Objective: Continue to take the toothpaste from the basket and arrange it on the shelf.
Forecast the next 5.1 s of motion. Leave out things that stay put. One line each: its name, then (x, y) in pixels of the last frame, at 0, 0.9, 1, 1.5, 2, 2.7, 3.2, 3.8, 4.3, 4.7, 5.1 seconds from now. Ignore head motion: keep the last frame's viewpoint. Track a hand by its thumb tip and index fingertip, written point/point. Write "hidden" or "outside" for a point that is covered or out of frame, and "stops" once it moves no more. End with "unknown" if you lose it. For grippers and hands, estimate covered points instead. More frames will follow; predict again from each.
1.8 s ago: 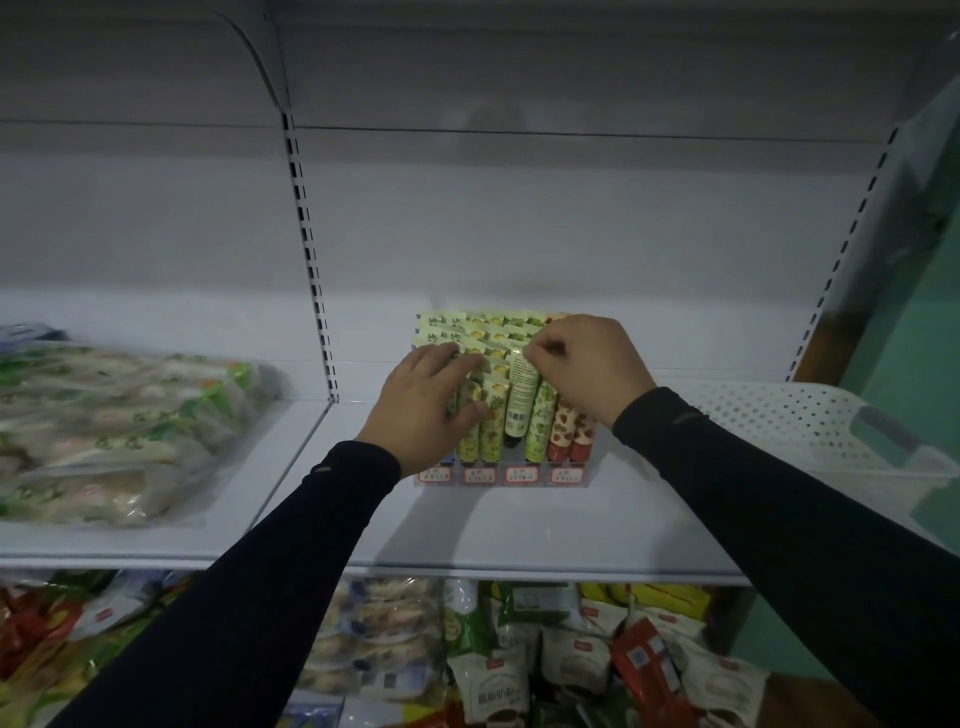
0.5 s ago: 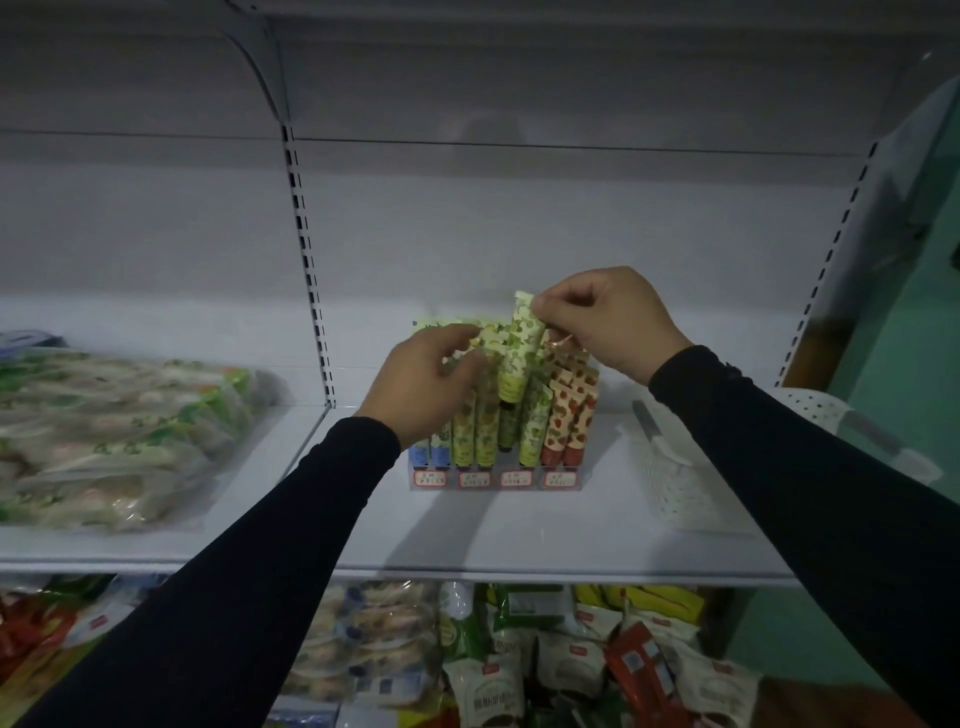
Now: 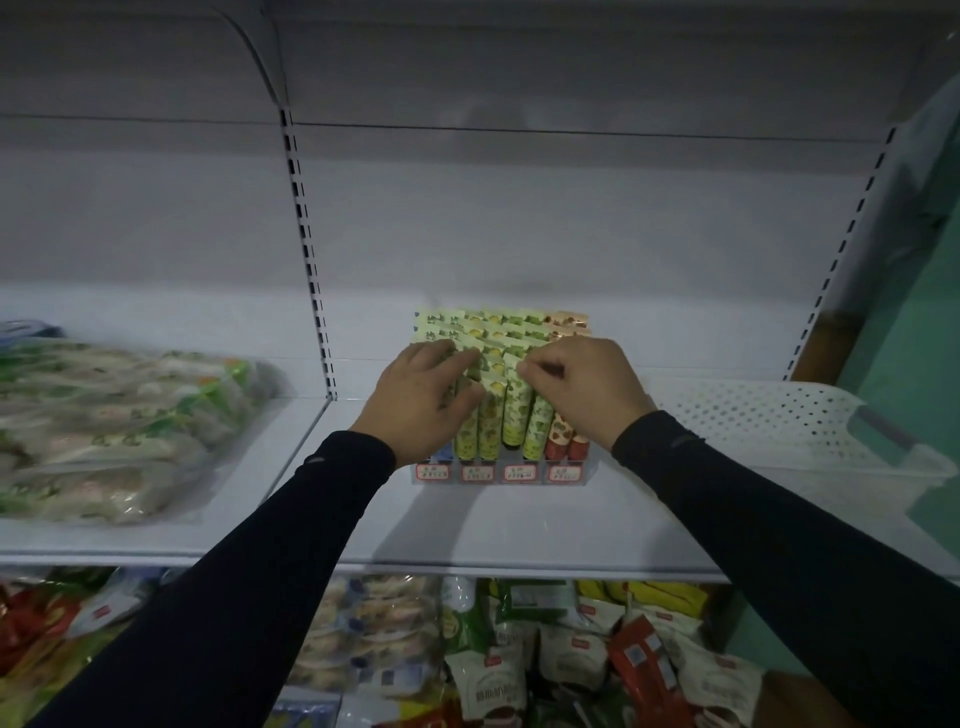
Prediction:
green patterned tube: (516, 408) (514, 421) (514, 422) stops
left hand: (478, 384)/(472, 348) (481, 391)/(470, 353) (481, 392)/(469, 353) (478, 390)/(466, 350) (524, 378)/(506, 331) (546, 363)/(541, 328) (548, 364)/(538, 333) (549, 365)/(537, 333) (548, 365)/(536, 333) (549, 363)/(535, 333) (556, 369)/(541, 335)
right hand: (521, 358)/(522, 375) (514, 371)/(526, 389) (512, 374)/(523, 389) (517, 353)/(528, 363) (599, 335)/(592, 340) (558, 339)/(589, 359) (563, 339)/(573, 356) (557, 343)/(567, 355) (558, 344)/(566, 357) (591, 316)/(602, 336) (596, 364)/(605, 377)

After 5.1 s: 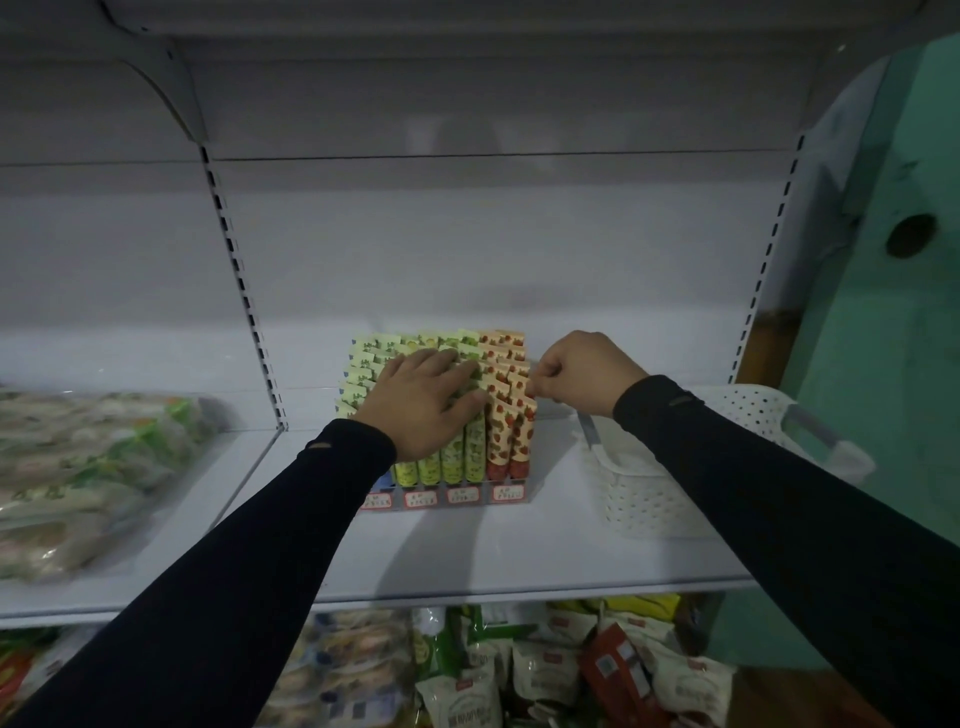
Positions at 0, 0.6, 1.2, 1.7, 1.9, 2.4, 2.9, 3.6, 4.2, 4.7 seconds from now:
left hand: (485, 391)/(476, 356) (485, 390)/(474, 358) (462, 404)/(452, 368) (462, 410)/(452, 369) (464, 412)/(463, 365) (464, 415)/(464, 371) (472, 411)/(463, 376) (455, 421)/(454, 376) stops
right hand: (529, 382)/(540, 394) (529, 364)/(552, 385) (529, 398)/(549, 417) (519, 387)/(539, 406) (502, 385)/(521, 402) (503, 397)/(525, 407) (499, 401)/(527, 416) (471, 408)/(509, 424) (478, 401)/(492, 412) (476, 406)/(491, 422)

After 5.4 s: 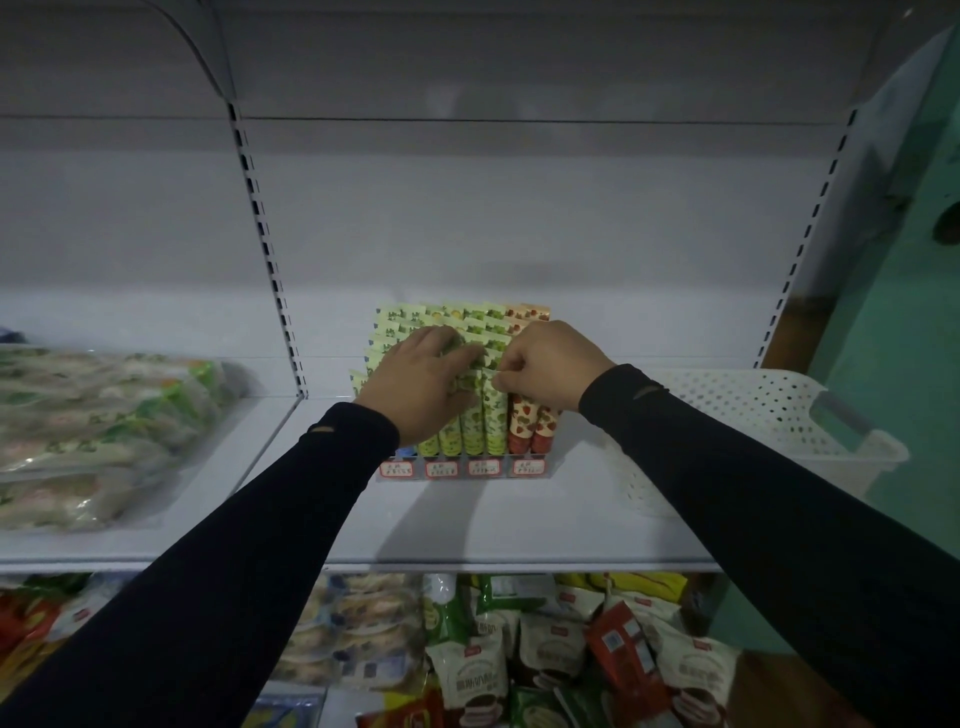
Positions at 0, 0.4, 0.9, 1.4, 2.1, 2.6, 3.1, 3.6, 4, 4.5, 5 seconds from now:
left hand: (474, 392)/(478, 342) (476, 393)/(475, 346) (478, 392)/(474, 343) (495, 388)/(482, 346) (491, 392)/(475, 343) (492, 391)/(477, 338) (492, 392)/(476, 339) (492, 393)/(476, 341) (493, 391)/(477, 342) (492, 394)/(477, 341) (383, 367)/(360, 311)
right hand: (492, 374)/(505, 391) (503, 376)/(523, 391) (501, 355)/(516, 364) (537, 373)/(546, 379) (523, 375)/(555, 387) (517, 357)/(550, 377) (560, 376)/(578, 397) (551, 370)/(575, 392) (552, 374)/(580, 398) (548, 358)/(586, 391) (456, 347)/(460, 352)

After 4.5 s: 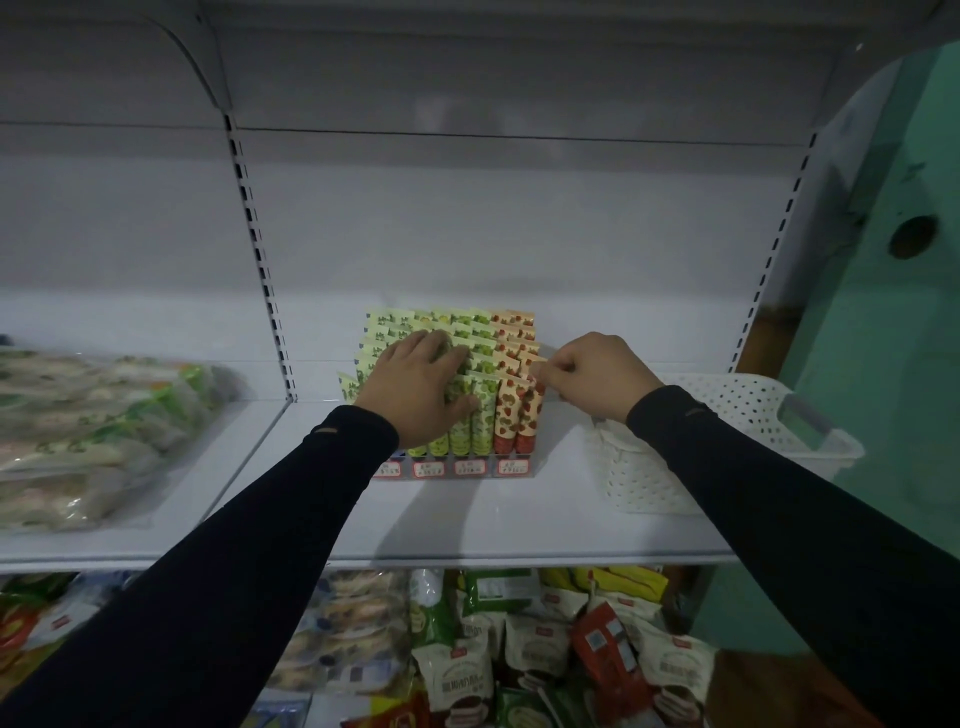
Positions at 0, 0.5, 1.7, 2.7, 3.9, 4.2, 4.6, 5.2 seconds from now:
patterned tube with blue cap: hidden (362, 422) (363, 424) (365, 423) (366, 454) hidden hidden hidden
patterned tube with blue cap: hidden (386, 420) (390, 421) (389, 421) (388, 445) hidden hidden hidden
left hand: (478, 396)/(464, 345) (374, 369)/(351, 315) (372, 386)/(351, 375) (377, 392)/(355, 377) (409, 380)/(392, 338) (445, 409)/(441, 362) (444, 413)/(440, 355) (445, 410)/(439, 351)
right hand: (531, 361)/(567, 393) (443, 349)/(447, 355) (398, 371)/(416, 388) (391, 373)/(413, 393) (497, 344)/(509, 353) (513, 379)/(530, 387) stops

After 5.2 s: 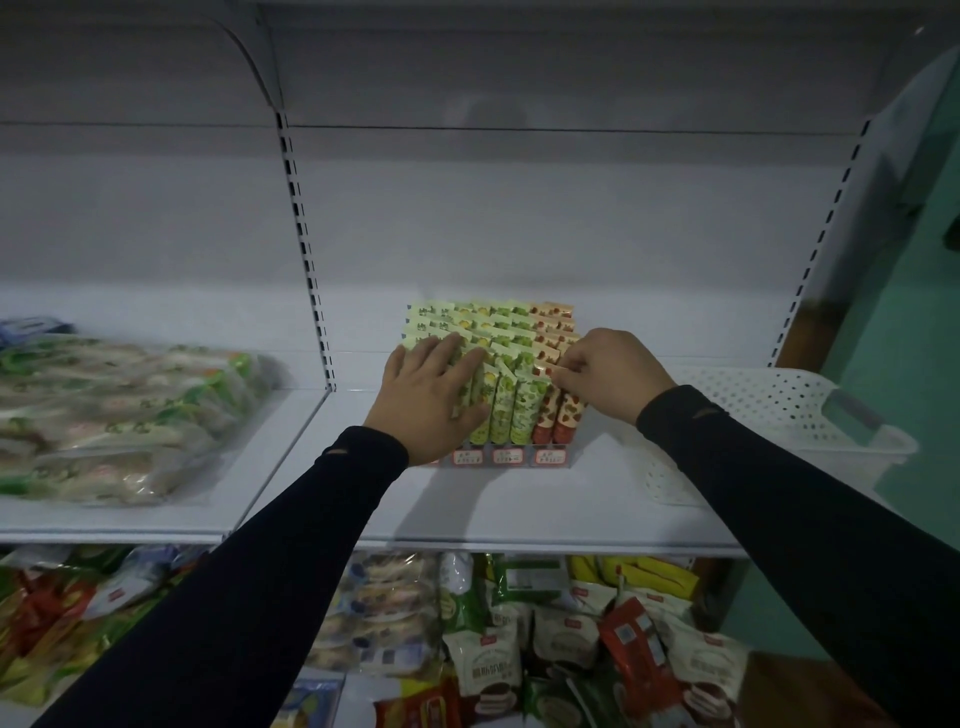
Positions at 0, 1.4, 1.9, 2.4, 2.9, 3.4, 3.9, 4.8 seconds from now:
green patterned tube: (526, 408) (531, 430) (531, 410) (530, 407) stops
left hand: (488, 399)/(481, 341) (483, 406)/(481, 342) (500, 385)/(484, 338) (519, 386)/(513, 364) (511, 372)/(495, 359) (504, 374)/(487, 366) (504, 384)/(488, 374) (506, 375)/(489, 361)
right hand: (553, 368)/(569, 385) (533, 429)/(523, 402) (545, 378)/(545, 381) (540, 369)/(551, 388) (528, 365)/(549, 386) (528, 368)/(532, 378) (524, 364)/(547, 375) (524, 349)/(545, 373)

